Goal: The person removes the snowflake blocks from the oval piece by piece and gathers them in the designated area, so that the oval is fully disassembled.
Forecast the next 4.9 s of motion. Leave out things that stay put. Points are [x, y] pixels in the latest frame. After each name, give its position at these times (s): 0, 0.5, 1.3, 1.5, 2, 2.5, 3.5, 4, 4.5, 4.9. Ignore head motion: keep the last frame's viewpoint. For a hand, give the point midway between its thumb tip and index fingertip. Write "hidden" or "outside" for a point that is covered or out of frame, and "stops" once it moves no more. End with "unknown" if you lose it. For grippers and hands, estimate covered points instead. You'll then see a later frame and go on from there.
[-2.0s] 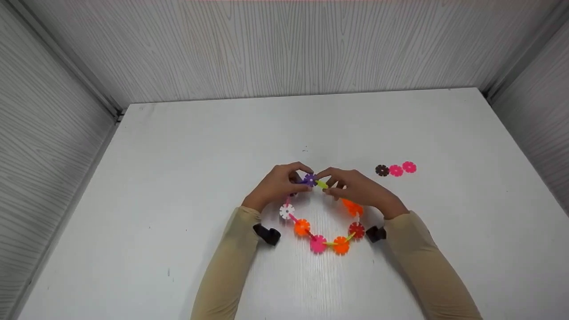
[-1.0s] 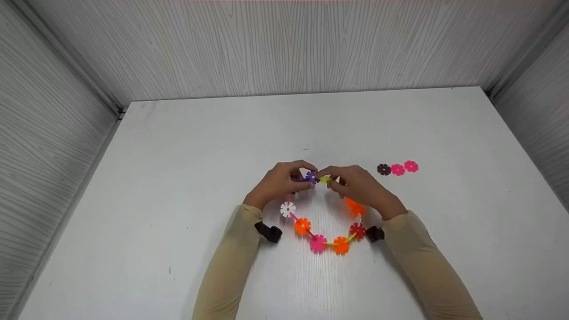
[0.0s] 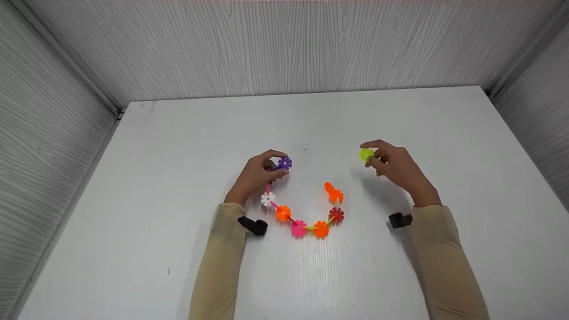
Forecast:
chain of colorful snowflake blocks: [300, 228] [300, 228] [299, 230] [299, 230] [300, 231] [302, 235] [303, 238] [308, 243] [311, 245] [312, 246]
yellow-green snowflake block: [367, 155] [371, 158] [370, 170] stops
purple snowflake block: [285, 163] [288, 164] [290, 164] [290, 165] [291, 166] [297, 168] [306, 172] [313, 176] [319, 179] [321, 180]
blue snowflake block: [277, 167] [279, 168] [281, 170] [281, 169] [282, 170] [288, 172] [297, 174] [304, 177] [309, 180] [311, 180]
left hand: [284, 161] [286, 161] [288, 162] [289, 162] [290, 163] [292, 167] [300, 170] [304, 174] [309, 177] [309, 178]
right hand: [361, 150] [367, 153] [367, 165] [367, 167] [366, 165] [359, 160] [342, 164] [325, 173] [318, 178] [317, 178]

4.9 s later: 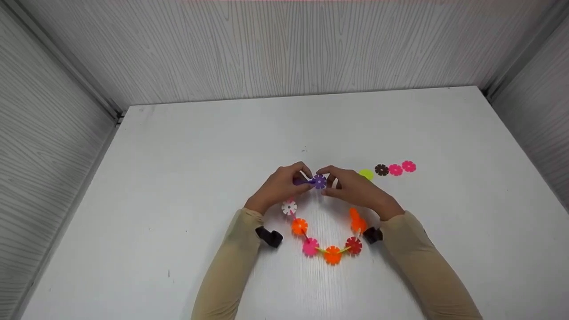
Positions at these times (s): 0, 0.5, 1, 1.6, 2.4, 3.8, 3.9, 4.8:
chain of colorful snowflake blocks: [311, 247] [311, 247] [311, 245] [292, 232] [295, 235] [297, 238] stops
purple snowflake block: [319, 181] [321, 182] [324, 183] [366, 159] [381, 156] [382, 182] stops
blue snowflake block: [309, 181] [311, 182] [312, 181] [288, 167] [295, 173] [300, 178] stops
purple snowflake block: [299, 181] [300, 182] [301, 181] [276, 170] [283, 173] [289, 179] stops
left hand: [308, 179] [309, 179] [309, 181] [286, 168] [293, 172] [294, 179] stops
right hand: [315, 180] [317, 180] [321, 182] [360, 159] [376, 153] [379, 179] [379, 179] [378, 172]

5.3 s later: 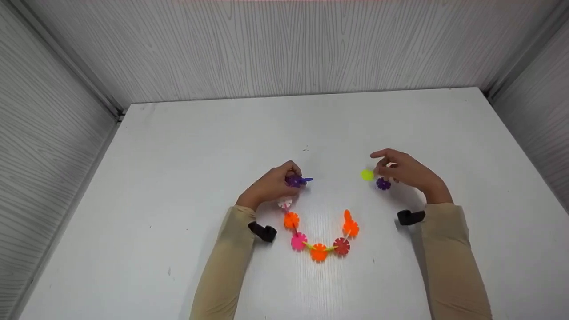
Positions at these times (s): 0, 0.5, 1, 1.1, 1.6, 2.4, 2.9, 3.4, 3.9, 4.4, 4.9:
chain of colorful snowflake blocks: [299, 241] [298, 237] [298, 239] [298, 240] [296, 239] [295, 241] [294, 243] [275, 228] stops
blue snowflake block: [306, 180] [309, 176] [313, 178] [315, 178] [317, 182] [317, 184] [319, 186] [356, 159] [372, 155] [380, 159] [390, 170]
purple snowflake block: [295, 181] [298, 178] [303, 179] [304, 179] [306, 180] [307, 182] [308, 185] [283, 168] [288, 170] stops
left hand: [297, 180] [300, 177] [304, 177] [304, 178] [307, 178] [309, 181] [311, 183] [285, 167] stops
right hand: [369, 159] [353, 159] [331, 167] [327, 170] [317, 178] [313, 184] [314, 184] [347, 156] [366, 150] [374, 154] [385, 165]

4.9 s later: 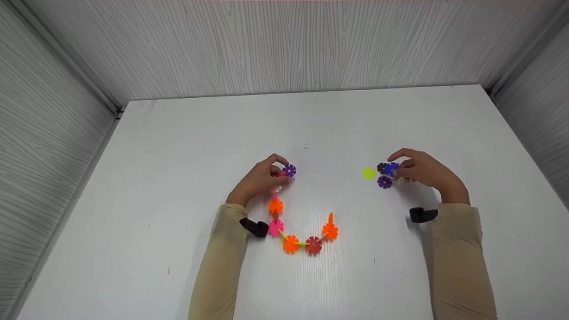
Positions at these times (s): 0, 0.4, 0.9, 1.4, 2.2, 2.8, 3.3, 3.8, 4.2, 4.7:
chain of colorful snowflake blocks: [276, 228] [277, 227] [277, 228] [278, 228] [280, 231] [285, 232] [289, 233] [290, 235] [289, 232] [275, 222]
blue snowflake block: [391, 169] [397, 177] [401, 182] stops
purple snowflake block: [289, 171] [291, 172] [292, 172] [292, 173] [299, 177] [309, 177] [320, 181] [322, 184] [325, 182] [343, 172]
pink snowflake block: [282, 174] [283, 175] [284, 176] [285, 176] [291, 179] [301, 180] [311, 183] [313, 185] [315, 184] [299, 175]
left hand: [286, 169] [288, 170] [288, 170] [288, 171] [295, 174] [302, 176] [313, 179] [314, 182] [313, 183] [297, 175]
right hand: [387, 163] [391, 171] [396, 177] [395, 177] [356, 163] [330, 172] [320, 179] [316, 181] [319, 181] [337, 171]

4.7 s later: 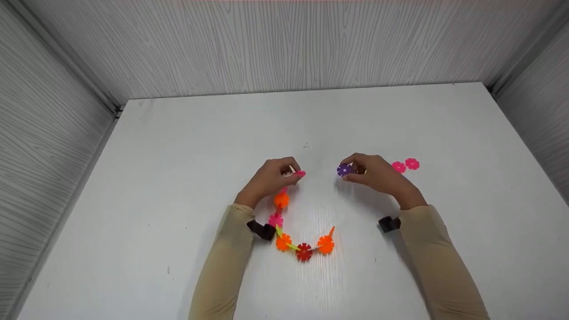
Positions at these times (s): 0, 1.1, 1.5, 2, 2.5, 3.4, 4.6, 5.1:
purple snowflake block: [344, 170] [370, 172] [370, 177] [370, 182] [370, 184] hidden [371, 184] [371, 184]
pink snowflake block: [300, 173] [303, 173] [302, 174] [304, 174] [304, 174] [312, 179] [321, 185] [343, 171]
left hand: [298, 174] [297, 176] [297, 176] [299, 177] [300, 177] [304, 179] [311, 184] [296, 177]
right hand: [338, 170] [366, 167] [367, 173] [366, 177] [364, 176] [328, 177] [313, 186] [333, 171]

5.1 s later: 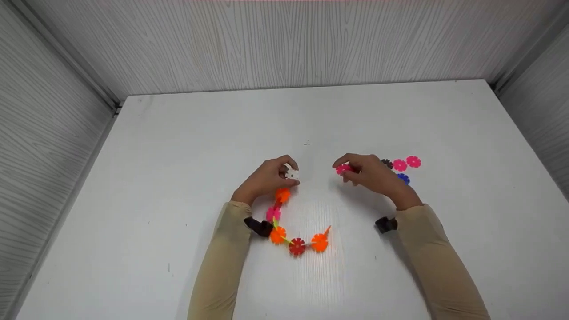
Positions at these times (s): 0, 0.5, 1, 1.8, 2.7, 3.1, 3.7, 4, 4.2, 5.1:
pink snowflake block: [343, 169] [365, 158] [385, 155] [407, 163] [421, 173] [419, 174] [417, 175] [416, 176] [416, 176] hidden
right hand: [333, 169] [356, 153] [379, 150] [401, 155] [418, 165] [416, 167] [414, 164] [403, 154] [394, 153] [359, 155]

